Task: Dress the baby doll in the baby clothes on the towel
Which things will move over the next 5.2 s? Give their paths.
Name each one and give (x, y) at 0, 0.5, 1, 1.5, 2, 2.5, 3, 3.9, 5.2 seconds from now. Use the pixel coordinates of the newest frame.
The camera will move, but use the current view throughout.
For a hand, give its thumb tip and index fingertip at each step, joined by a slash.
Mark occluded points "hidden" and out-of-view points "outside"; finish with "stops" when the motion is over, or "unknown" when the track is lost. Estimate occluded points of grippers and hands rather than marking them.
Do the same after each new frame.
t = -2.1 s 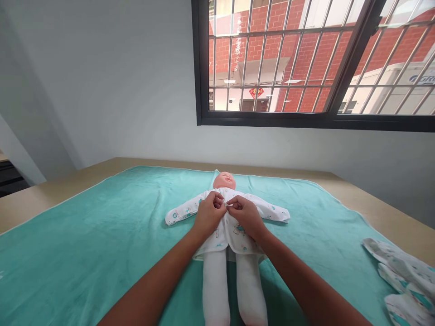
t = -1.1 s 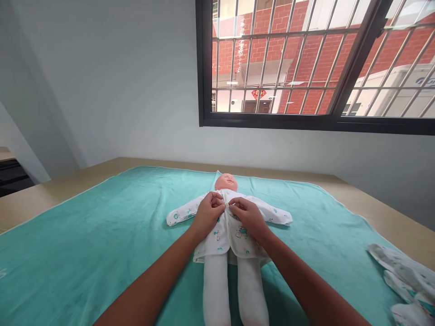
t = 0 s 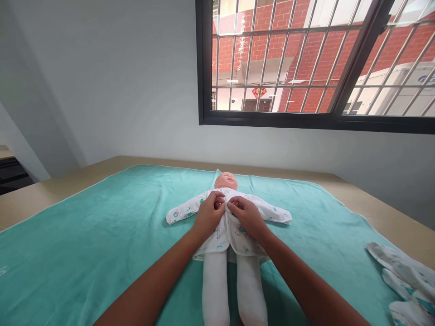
left hand: (224, 204)/(226, 197) (225, 202)/(225, 200) (222, 204)/(224, 204) (227, 223)/(226, 224) (227, 222)/(226, 226) (229, 219)/(226, 224) (230, 220)/(227, 227) (226, 223)/(224, 229) (226, 217)/(224, 226)
right hand: (230, 204)/(229, 207) (232, 205)/(228, 206) (236, 207)/(231, 208) (230, 234)/(235, 231) (238, 229)/(238, 236) (234, 223)/(235, 230) (235, 222)/(234, 224) (234, 223)/(233, 222) (231, 221)/(232, 227)

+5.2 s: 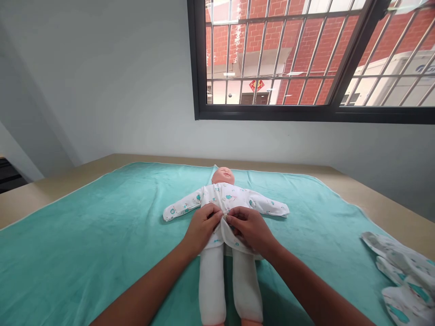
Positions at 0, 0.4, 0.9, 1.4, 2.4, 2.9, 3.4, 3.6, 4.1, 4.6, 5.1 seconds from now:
white printed baby shirt: (225, 210) (224, 211) (221, 211) (222, 213) (231, 206) (234, 207) (226, 208) (225, 210) (224, 223) stops
white printed baby pants: (407, 276) (407, 276) (407, 276) (407, 276) (407, 276) (407, 276) (431, 307) outside (330, 233) hidden hidden
left hand: (222, 211)/(221, 221) (222, 217)/(220, 225) (202, 201)/(201, 208) (212, 206)/(203, 214) (224, 218)/(226, 215) (221, 215)/(223, 214) (222, 216)/(231, 213) (225, 216)/(233, 213) (232, 216)/(230, 191) (236, 213)/(226, 172) (173, 110)/(163, 135)
right hand: (228, 216)/(229, 221) (230, 215)/(231, 221) (242, 212)/(243, 220) (243, 210)/(249, 218) (232, 222)/(231, 222) (237, 220)/(235, 219) unknown

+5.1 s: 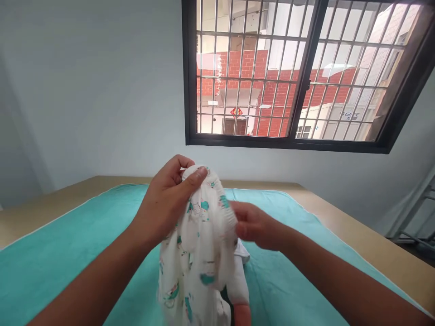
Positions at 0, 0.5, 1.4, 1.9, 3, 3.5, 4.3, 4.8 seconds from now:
baby doll: (237, 276) (237, 276) (237, 276) (237, 276) (237, 276) (237, 276) (237, 276) (232, 239)
white printed baby pants: hidden hidden (223, 271) (233, 280) (238, 283) (220, 301) (255, 304) (257, 311)
left hand: (203, 171)/(195, 178) (208, 215)/(220, 221) (226, 304)/(234, 280) (232, 254)/(241, 256) (235, 309)/(247, 278) (212, 302)/(203, 303) (246, 323)/(238, 300) outside/(236, 322)
right hand: (238, 228)/(216, 230) (236, 231)/(231, 254) (238, 234)/(222, 238) (247, 250)/(222, 253) (252, 257)/(226, 266) outside/(202, 319) (244, 310)/(248, 309) outside/(244, 316)

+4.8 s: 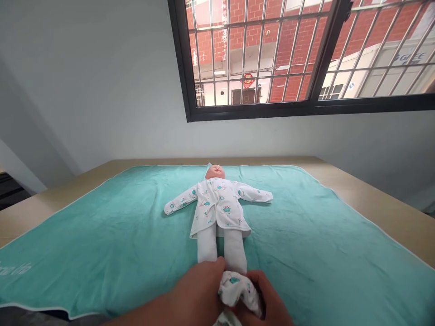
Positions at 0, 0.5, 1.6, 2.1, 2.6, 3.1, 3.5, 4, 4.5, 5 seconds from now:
baby doll: (220, 217) (219, 217) (209, 206) stops
white printed baby pants: (237, 295) (239, 291) (224, 277) (210, 276) (212, 276) (205, 262) (197, 262) (199, 256) (196, 249) (197, 252)
left hand: (231, 300)/(228, 291) (240, 305)/(240, 273) (225, 273)/(219, 267) (216, 238)/(211, 251) (193, 259)/(192, 256) (202, 251)/(206, 243) (192, 222)/(197, 221) (183, 222)/(199, 222) (180, 223)/(193, 217) (183, 222)/(192, 214)

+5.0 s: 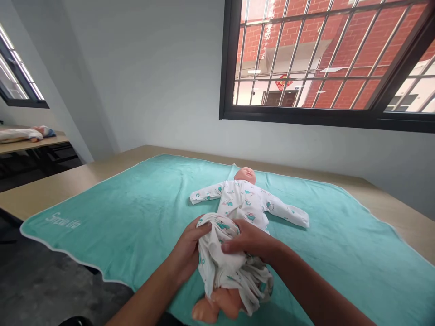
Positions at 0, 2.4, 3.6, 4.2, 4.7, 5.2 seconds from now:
baby doll: (241, 212) (245, 230) (241, 216) stops
white printed baby pants: (228, 259) (222, 301) (228, 258) (229, 258) (229, 260) (231, 245)
left hand: (216, 223)/(222, 215) (193, 286)/(197, 270) (219, 222)/(218, 228) (226, 228)/(223, 209) (224, 230)/(218, 229) (233, 207)/(229, 209)
right hand: (222, 243)/(218, 237) (212, 296)/(215, 269) (251, 240)/(247, 246) (254, 230)/(250, 231) (252, 242)/(249, 228) (248, 232)/(250, 233)

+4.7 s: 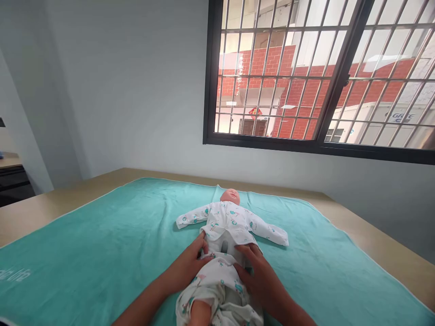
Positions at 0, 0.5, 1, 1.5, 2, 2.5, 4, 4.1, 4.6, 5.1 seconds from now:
baby doll: (226, 241) (226, 241) (226, 241) (226, 241) (228, 225) (230, 227) (232, 223) (232, 223) (233, 225) (234, 226)
white printed baby pants: (217, 288) (219, 271) (221, 275) (227, 274) (228, 259) (231, 265) (234, 262) (233, 262) (234, 267) (238, 271)
left hand: (211, 255)/(205, 255) (218, 229)/(215, 232) (212, 232)/(211, 236) (214, 241)/(209, 245) (213, 215)/(211, 219) (215, 221)/(215, 224) (216, 232)/(210, 231) (217, 231)/(213, 231) (216, 230)/(209, 228) (215, 231)/(216, 226)
right hand: (238, 264)/(234, 250) (234, 254)/(235, 255) (250, 280)/(247, 273) (248, 256)/(247, 254) (252, 231)/(249, 228) (255, 239)/(251, 234) (252, 239)/(250, 235) (251, 239)/(251, 236) (249, 232)/(259, 236) (254, 230)/(254, 226)

